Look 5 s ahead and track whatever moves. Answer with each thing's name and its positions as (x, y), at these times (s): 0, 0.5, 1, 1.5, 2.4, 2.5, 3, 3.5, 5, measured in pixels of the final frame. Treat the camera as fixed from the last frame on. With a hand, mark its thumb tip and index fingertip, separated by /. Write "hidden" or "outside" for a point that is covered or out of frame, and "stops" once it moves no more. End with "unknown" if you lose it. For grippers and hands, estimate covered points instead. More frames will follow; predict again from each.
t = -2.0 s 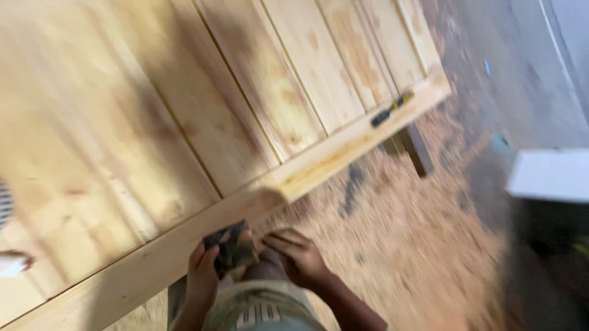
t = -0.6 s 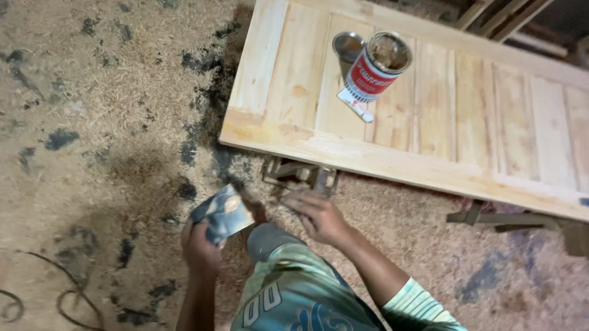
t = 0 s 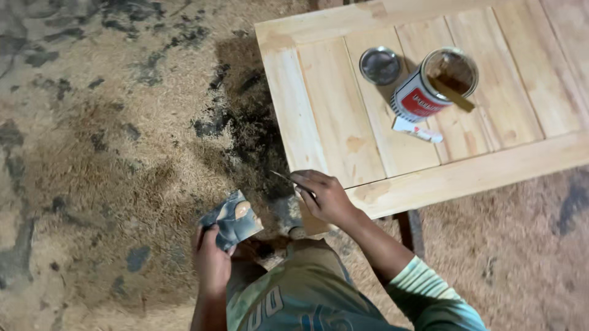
putty-smeared metal scraper plate: (232, 222) (151, 91) outside outside outside outside (401, 1) (402, 15) outside
dark metal scraper blade: (291, 181) (218, 99) (272, 29) outside (366, 57) (366, 38) outside outside (394, 29)
left hand: (213, 224)/(207, 214) (134, 79)/(135, 71) outside outside outside outside (408, 5)/(402, 9) (409, 14)/(404, 20) outside/(418, 1)
right hand: (302, 189)/(292, 175) (225, 118)/(223, 92) (272, 27)/(278, 30) outside (366, 53)/(363, 59) (367, 37)/(368, 45) outside outside (386, 26)/(395, 33)

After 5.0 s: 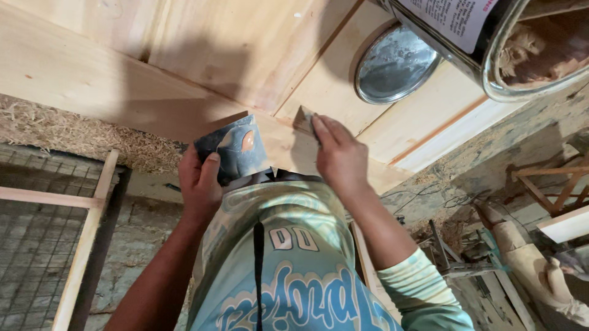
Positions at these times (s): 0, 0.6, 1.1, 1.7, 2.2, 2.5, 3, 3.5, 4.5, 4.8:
putty-smeared metal scraper plate: (233, 147) (245, 149) (257, 156) (274, 158) (284, 161) (287, 166) (315, 162) (317, 167) (309, 152) (310, 156)
dark metal scraper blade: (308, 124) (339, 124) (321, 146) (329, 153) (358, 145) (342, 158) (366, 177) (370, 200) (365, 161) (382, 155)
left hand: (215, 155)/(221, 137) (226, 155)/(233, 140) (239, 161)/(245, 145) (258, 162)/(264, 151) (270, 164)/(277, 154) (275, 166)/(282, 162) (303, 161)/(309, 150) (305, 164)/(313, 154) (297, 153)/(303, 141) (299, 155)/(305, 143)
right hand: (328, 140)/(316, 117) (352, 139)/(344, 119) (332, 158)/(319, 139) (338, 172)/(331, 146) (365, 158)/(363, 137) (353, 166)/(341, 151) (367, 183)/(364, 172) (369, 197)/(367, 183) (377, 167)/(363, 159) (392, 164)/(386, 151)

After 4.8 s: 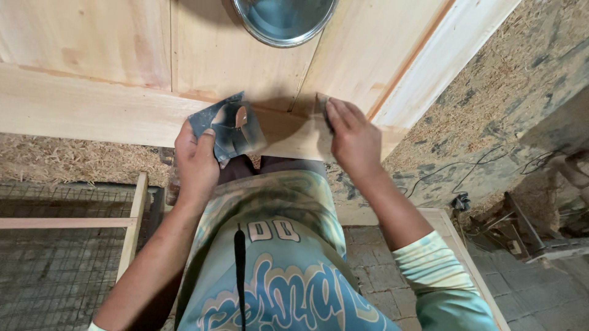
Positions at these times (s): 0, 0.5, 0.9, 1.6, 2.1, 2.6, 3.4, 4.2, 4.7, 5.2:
putty-smeared metal scraper plate: (227, 128) (240, 132) (263, 135) (310, 134) (277, 114) (262, 131) (269, 138) (273, 140) (207, 163) (224, 193)
dark metal scraper blade: (324, 110) (340, 105) (335, 131) (339, 159) (344, 152) (335, 124) (346, 131) (319, 159) (272, 141) (184, 106)
left hand: (210, 129)/(216, 115) (225, 132)/(233, 122) (250, 135)/(258, 120) (299, 128)/(307, 125) (263, 110)/(271, 100) (247, 130)/(255, 114) (254, 136)/(263, 121) (260, 140)/(266, 136) (192, 166)/(198, 164) (211, 204)/(211, 199)
right hand: (340, 118)/(327, 104) (358, 116)/(343, 102) (347, 132)/(331, 121) (348, 181)/(327, 167) (351, 159)/(341, 144) (346, 123)/(336, 114) (354, 136)/(345, 124) (321, 169)/(322, 147) (274, 147)/(261, 130) (192, 102)/(197, 97)

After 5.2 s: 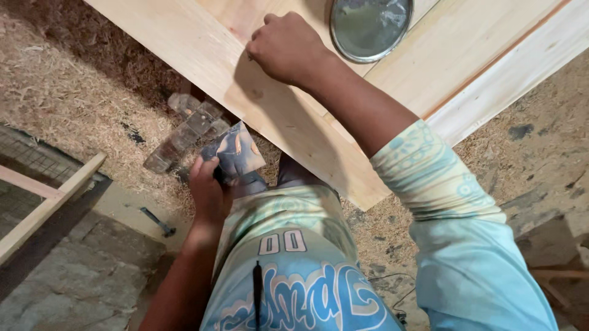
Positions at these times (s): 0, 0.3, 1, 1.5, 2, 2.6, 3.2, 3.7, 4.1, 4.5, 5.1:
putty-smeared metal scraper plate: (234, 153) (255, 157) (278, 155) (296, 155) (298, 161) (318, 152) (305, 156) (297, 163) (293, 156) (271, 147) (246, 155)
dark metal scraper blade: (252, 52) (285, 78) (357, 117) (386, 147) (387, 151) (382, 159) (355, 100) (388, 151) (372, 153) (343, 168) (292, 53)
left hand: (215, 157)/(218, 152) (239, 162)/(244, 150) (263, 159)/(268, 148) (284, 157)/(289, 147) (283, 163)/(288, 150) (304, 150)/(307, 143) (289, 157)/(293, 147) (280, 163)/(286, 151) (277, 160)/(280, 150) (256, 149)/(260, 142) (229, 160)/(233, 146)
right hand: (262, 51)/(266, 52) (297, 82)/(298, 81) (350, 141)/(346, 126) (381, 168)/(373, 154) (386, 167)/(384, 166) (380, 159)/(364, 147) (347, 123)/(340, 106) (388, 172)/(376, 157) (386, 154)/(359, 156) (349, 164)/(336, 153) (307, 53)/(298, 48)

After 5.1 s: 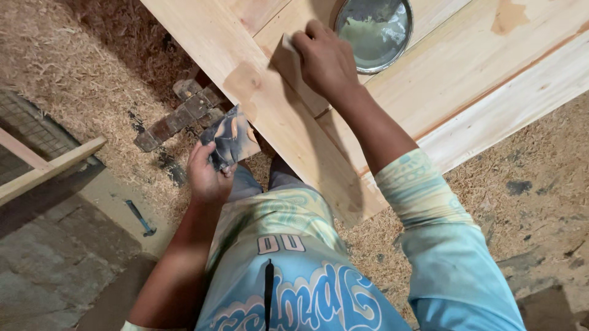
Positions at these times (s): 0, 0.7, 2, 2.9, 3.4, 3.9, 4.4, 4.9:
putty-smeared metal scraper plate: (230, 138) (237, 136) (275, 138) (268, 143) (281, 135) (214, 108) (148, 45) (129, 22)
dark metal scraper blade: (291, 48) (276, 65) (355, 167) (364, 163) (317, 169) (357, 110) (282, 57) (241, 68)
left hand: (212, 140)/(218, 127) (219, 137)/(227, 125) (258, 137)/(268, 125) (250, 144)/(256, 132) (265, 136)/(274, 123) (192, 110)/(196, 103) (125, 37)/(137, 29) (105, 5)/outside
right hand: (305, 50)/(298, 44) (287, 62)/(281, 67) (363, 173)/(351, 163) (374, 175)/(377, 178) (329, 181)/(319, 162) (360, 126)/(365, 113) (283, 62)/(287, 47) (246, 76)/(239, 59)

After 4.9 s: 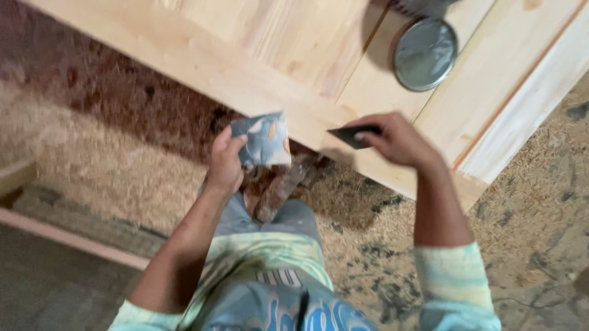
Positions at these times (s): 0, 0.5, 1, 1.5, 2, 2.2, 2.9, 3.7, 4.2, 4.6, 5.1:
putty-smeared metal scraper plate: (261, 140) (284, 83) (264, 17) (238, 76) (255, 111) (253, 109) (235, 88) (218, 80) (211, 83) (230, 59) (241, 60)
dark metal scraper blade: (354, 135) (299, 89) (328, 58) (323, 75) (325, 78) (311, 61) (286, 39) (267, 33) (257, 49) (273, 40) (271, 72)
left hand: (245, 137)/(253, 126) (278, 68)/(291, 74) (254, 6)/(267, 6) (223, 67)/(233, 69) (244, 104)/(248, 107) (241, 102)/(248, 101) (222, 82)/(232, 80) (206, 74)/(219, 72) (198, 78)/(211, 76) (217, 57)/(226, 55) (230, 57)/(239, 53)
right hand: (362, 139)/(349, 129) (320, 91)/(290, 82) (338, 69)/(327, 53) (335, 87)/(324, 72) (341, 90)/(324, 75) (328, 75)/(313, 56) (298, 51)/(287, 33) (274, 49)/(261, 25) (270, 57)/(253, 47) (275, 38)/(290, 36) (270, 80)/(278, 61)

